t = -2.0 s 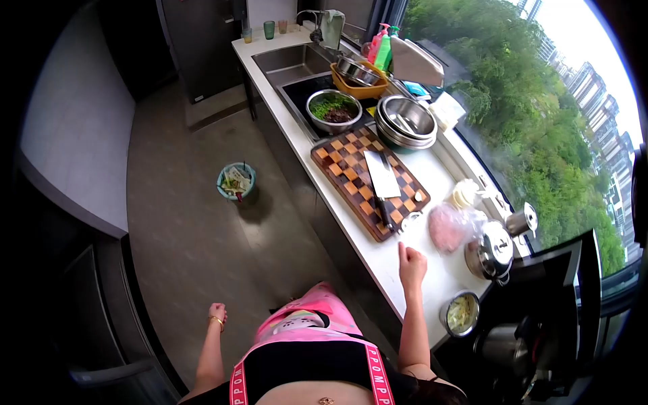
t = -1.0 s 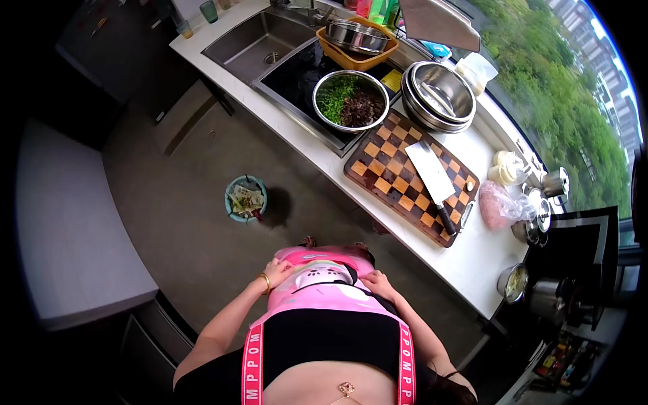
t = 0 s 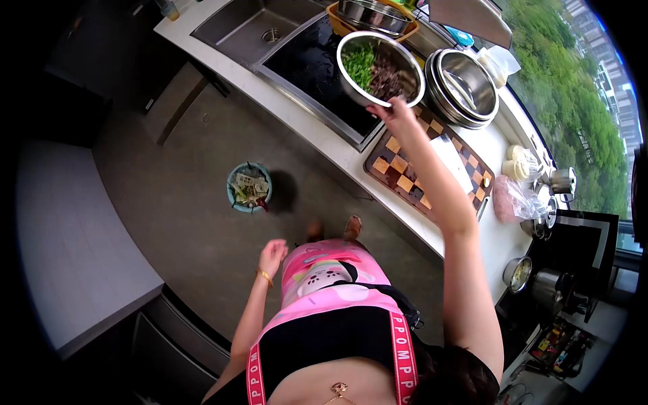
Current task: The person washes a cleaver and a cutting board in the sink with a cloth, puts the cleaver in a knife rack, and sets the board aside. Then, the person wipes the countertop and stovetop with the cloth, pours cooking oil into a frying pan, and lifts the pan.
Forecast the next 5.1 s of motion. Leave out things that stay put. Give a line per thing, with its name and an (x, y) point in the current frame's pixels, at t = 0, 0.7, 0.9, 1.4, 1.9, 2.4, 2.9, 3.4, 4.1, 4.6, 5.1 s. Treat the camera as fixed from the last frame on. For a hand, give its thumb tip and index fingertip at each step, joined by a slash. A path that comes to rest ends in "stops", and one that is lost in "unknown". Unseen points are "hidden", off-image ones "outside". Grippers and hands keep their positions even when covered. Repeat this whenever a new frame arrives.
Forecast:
steel bowl of chopped greens and dark ingredients: (381, 70) (473, 150) (489, 218) (494, 253) (500, 265) (496, 263) (496, 253) (504, 254) (513, 252) stops
left hand: (282, 245)/(284, 243) (369, 119)/(371, 113) (381, 110)/(384, 102) (415, 103)/(416, 102) (395, 104)/(395, 101) (394, 109)/(394, 106) (522, 238)/(526, 236) (496, 232)/(500, 228) (405, 190)/(405, 182) (393, 168)/(391, 158) (412, 139)/(404, 128)
right hand: (387, 100)/(382, 100) (495, 191)/(492, 186) (498, 247)/(498, 243) (502, 276)/(501, 273) (502, 289)/(502, 285) (498, 284)/(498, 282) (497, 274)/(496, 272) (504, 274)/(500, 272) (501, 168)/(505, 167) (497, 89)/(498, 85) (483, 187)/(488, 183)

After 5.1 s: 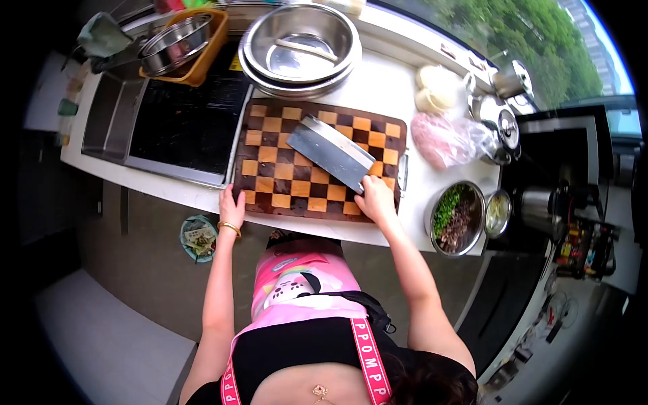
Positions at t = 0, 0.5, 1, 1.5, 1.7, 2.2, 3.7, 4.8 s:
cleaver with dark handle: (335, 155) (399, 128) (409, 141) (408, 170) (389, 190) (179, 278) (84, 208) (106, 107)
checkered wooden cutting board: (319, 161) (323, 157) (322, 190) (316, 217) (286, 233) (158, 288) (97, 167) (96, 118)
left hand: (241, 193)/(231, 184) (254, 186)/(240, 179) (251, 226)/(240, 231) (225, 255)/(233, 266) (199, 273)/(208, 280) (115, 312)/(123, 312) (94, 120)/(100, 127) (87, 109)/(91, 107)
right hand: (360, 195)/(365, 186) (412, 172)/(418, 165) (407, 192)/(410, 186) (392, 225)/(397, 222) (363, 252)/(368, 247) (183, 321)/(182, 317) (75, 198)/(75, 200) (83, 116)/(87, 115)

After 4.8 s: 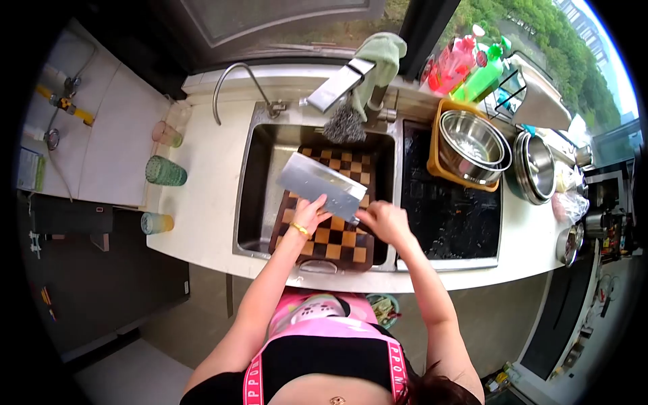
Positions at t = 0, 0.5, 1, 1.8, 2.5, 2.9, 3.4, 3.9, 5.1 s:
cleaver with dark handle: (327, 189) (322, 173) (329, 177) (292, 163) (328, 174) (315, 143) (320, 151) (329, 166) (320, 169)
left hand: (324, 195)/(325, 192) (317, 178)/(320, 179) (319, 179)/(327, 182) (343, 198)/(347, 162) (288, 178)/(271, 155) (349, 181)/(342, 153) (337, 175)/(327, 146) (302, 137)/(287, 123) (345, 178)/(333, 151)
right hand: (360, 215)/(374, 213) (403, 121)/(403, 116) (359, 205)/(370, 201) (340, 198)/(346, 192) (350, 204)/(345, 219) (343, 180)/(330, 199) (345, 179)/(333, 200) (355, 193)/(343, 212) (346, 208)/(333, 226)

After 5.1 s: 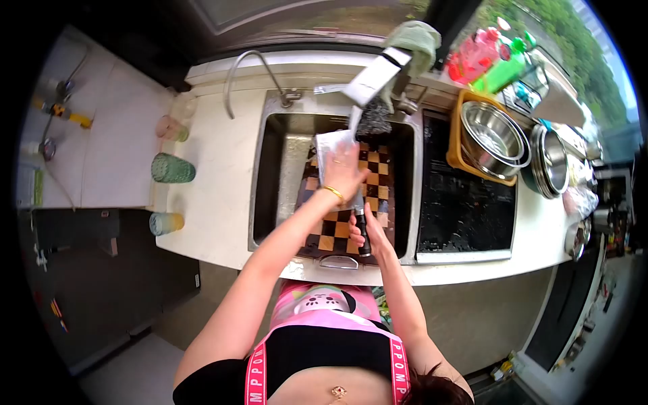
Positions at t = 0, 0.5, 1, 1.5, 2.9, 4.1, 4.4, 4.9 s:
cleaver with dark handle: (338, 162) (322, 117) (335, 145) (494, 167) (495, 154) stops
checkered wooden cutting board: (344, 200) (344, 200) (344, 200) (344, 200) (344, 196) (308, 187) (314, 187) (322, 186)
steel wool scrubber: (374, 118) (374, 118) (374, 118) (374, 118) (374, 118) (339, 125) (375, 126) (384, 100)
left hand: (366, 172)/(353, 144) (279, 196)/(277, 187) (283, 214)/(282, 206) (335, 145)/(342, 144) (307, 183)/(298, 184) (308, 141)/(318, 136) (368, 149)/(370, 136) (335, 67)/(341, 55)
right hand: (368, 203)/(355, 223) (362, 135)/(348, 157) (368, 175)/(380, 167) (514, 212)/(526, 209) (327, 262)/(324, 264) (358, 154)/(359, 175) (367, 165)/(368, 187) (378, 168)/(378, 188)

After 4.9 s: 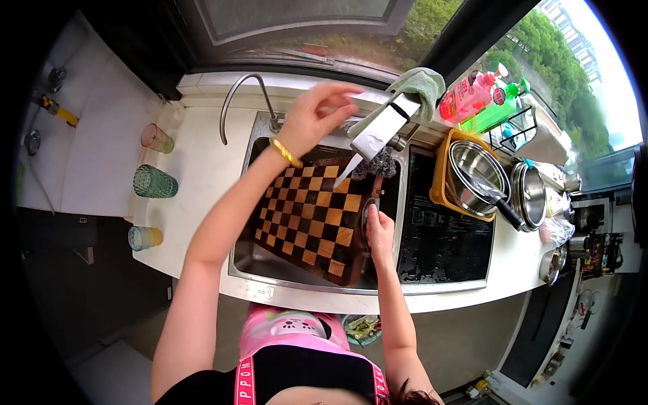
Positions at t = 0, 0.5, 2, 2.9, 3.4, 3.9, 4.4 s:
checkered wooden cutting board: (314, 218) (316, 218) (296, 220) (293, 216) (296, 223) (299, 215) (306, 209)
pale green cloth: (417, 93) (430, 85) (358, 173) (359, 228) (288, 230) (357, 170) (332, 188)
left hand: (353, 107)/(360, 95) (425, 77)/(413, 69) (343, 170)/(342, 162) (343, 232)/(332, 227) (273, 221)/(272, 222) (344, 187)/(339, 169) (322, 204)/(326, 184)
right hand: (372, 206)/(371, 225) (372, 206)/(372, 225) (353, 203)/(352, 226) (358, 190)/(353, 212) (355, 197)/(353, 219) (361, 194)/(359, 217) (365, 190)/(363, 211)

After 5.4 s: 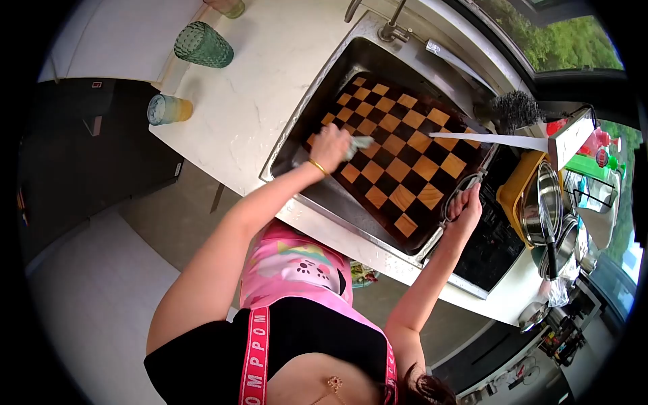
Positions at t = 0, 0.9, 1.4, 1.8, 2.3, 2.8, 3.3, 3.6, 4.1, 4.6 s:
checkered wooden cutting board: (398, 160) (412, 155) (411, 152) (403, 153) (414, 158) (394, 183) (400, 177) (389, 147) (394, 149) (402, 156)
pale green cloth: (353, 146) (407, 96) (454, 106) (421, 231) (354, 185) (349, 129) (343, 197) (365, 183) (458, 137) (422, 112)
left hand: (349, 140)/(343, 140) (399, 98)/(407, 86) (459, 120)/(456, 106) (431, 213)/(426, 206) (358, 173)/(350, 174) (356, 127)/(355, 121) (347, 204)/(345, 195) (371, 163)/(367, 160) (457, 138)/(466, 125) (427, 106)/(423, 95)
right hand: (479, 183)/(467, 202) (488, 193)/(474, 209) (487, 190)/(473, 208) (490, 190)/(477, 207) (479, 159)/(476, 160) (388, 243)/(402, 245) (433, 209)/(442, 211) (469, 160)/(462, 171) (472, 175)/(465, 184) (471, 181)/(465, 191)

